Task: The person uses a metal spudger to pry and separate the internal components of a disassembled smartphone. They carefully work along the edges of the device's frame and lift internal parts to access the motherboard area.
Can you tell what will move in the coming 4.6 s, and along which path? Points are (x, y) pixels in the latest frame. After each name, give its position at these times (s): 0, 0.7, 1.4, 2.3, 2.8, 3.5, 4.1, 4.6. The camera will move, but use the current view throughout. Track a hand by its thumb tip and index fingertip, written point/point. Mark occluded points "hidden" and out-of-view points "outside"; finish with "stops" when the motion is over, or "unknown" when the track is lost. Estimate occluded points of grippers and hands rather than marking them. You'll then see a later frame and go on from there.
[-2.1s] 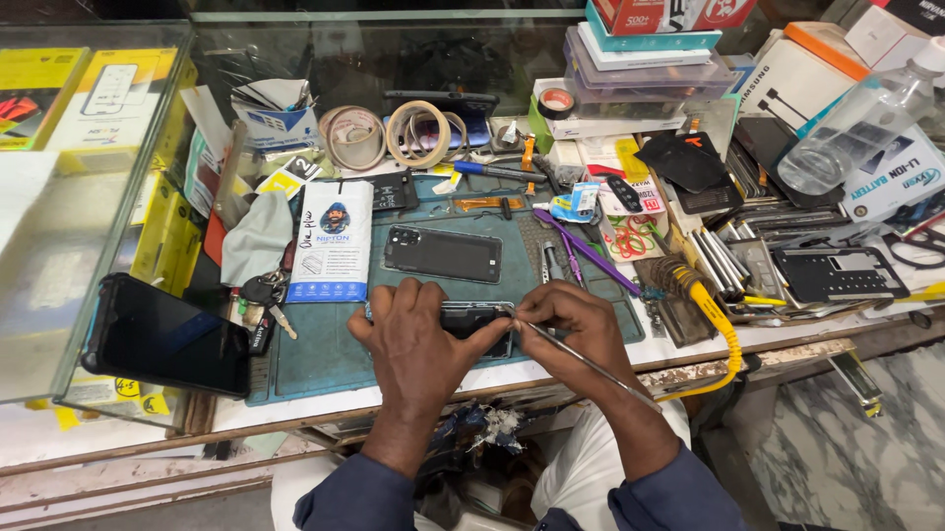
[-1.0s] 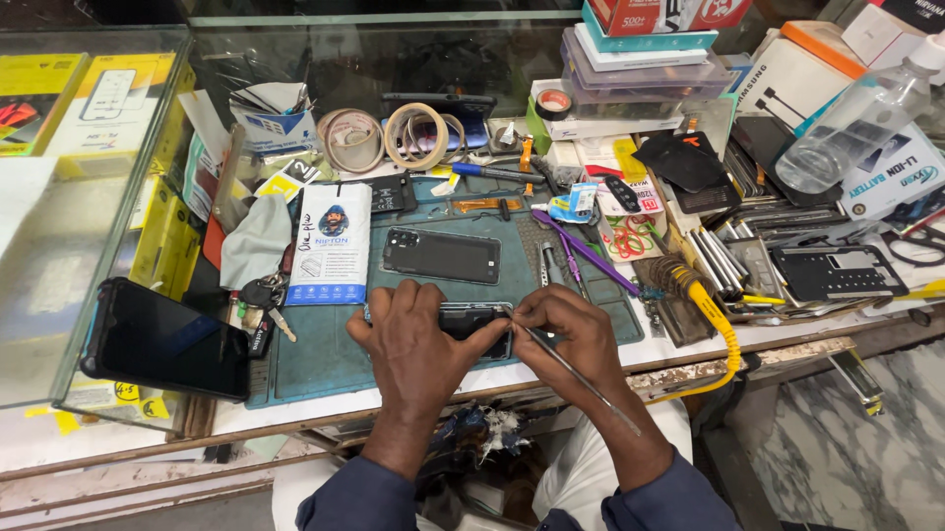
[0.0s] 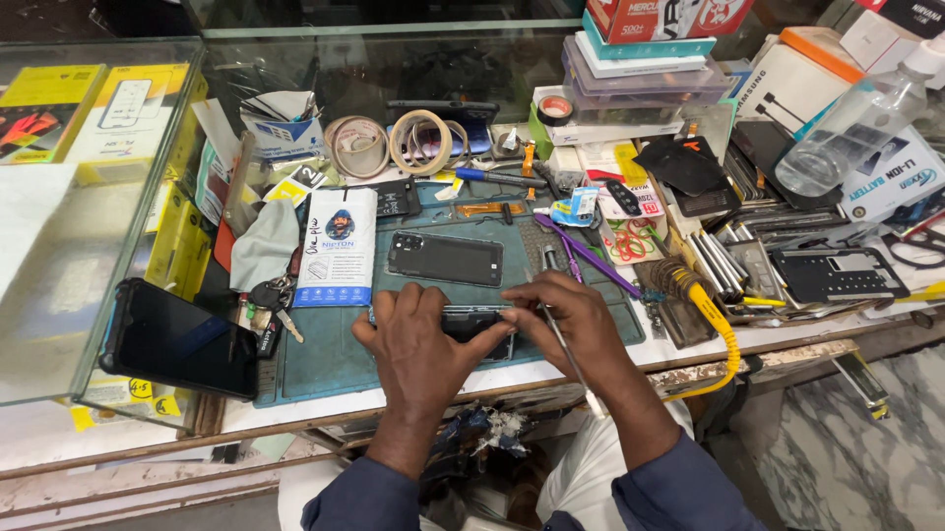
thin metal spudger: (565, 348) (594, 348) (586, 376) (567, 384) stops
right hand: (512, 311)/(511, 296) (553, 293)/(555, 294) (529, 331)/(525, 316) (515, 332)/(520, 324) stops

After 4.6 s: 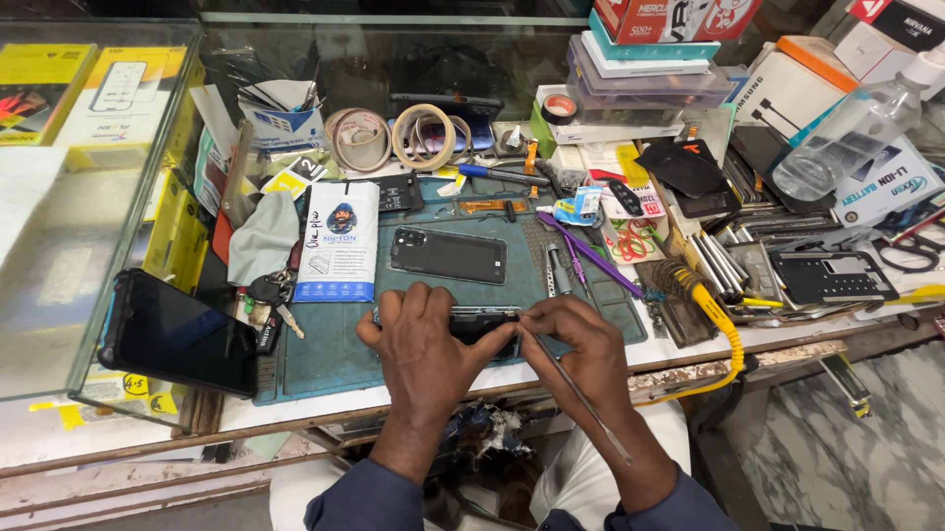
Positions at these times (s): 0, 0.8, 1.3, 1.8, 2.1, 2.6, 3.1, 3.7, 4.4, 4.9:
thin metal spudger: (574, 388) (565, 388) (574, 389) (573, 386) (575, 388) (576, 387) (576, 387) (564, 382) (581, 357) (582, 353)

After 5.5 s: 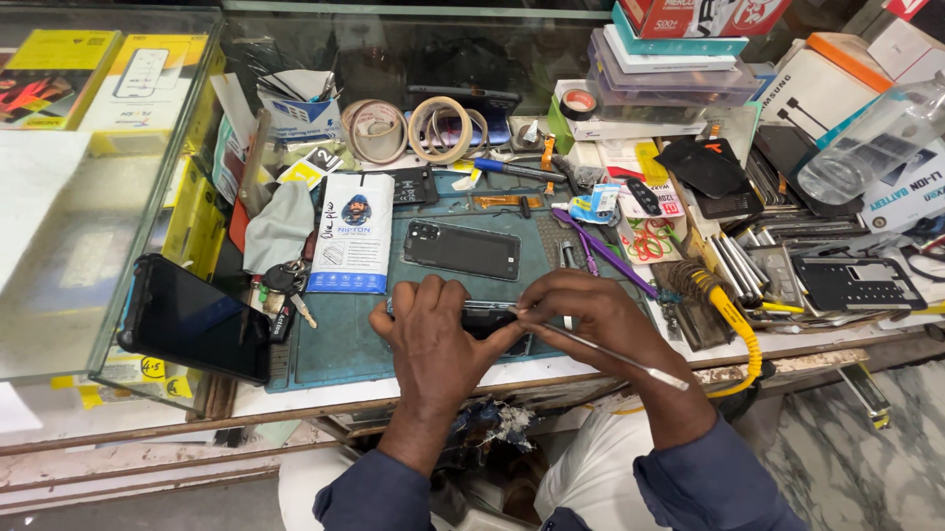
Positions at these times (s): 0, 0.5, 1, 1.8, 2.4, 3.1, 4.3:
thin metal spudger: (602, 350) (599, 350) (595, 349) (601, 345) (612, 346) (639, 361) (618, 378)
left hand: (522, 330)/(467, 310) (521, 330)/(466, 309) (518, 329)/(465, 307) (520, 332)/(466, 308) (524, 332)/(465, 307) (527, 318)/(462, 297) (490, 295)/(473, 298)
right hand: (529, 332)/(531, 321) (528, 328)/(534, 318) (521, 329)/(523, 316) (527, 329)/(531, 316) (534, 330)/(539, 317) (573, 331)/(573, 323) (564, 342)/(560, 328)

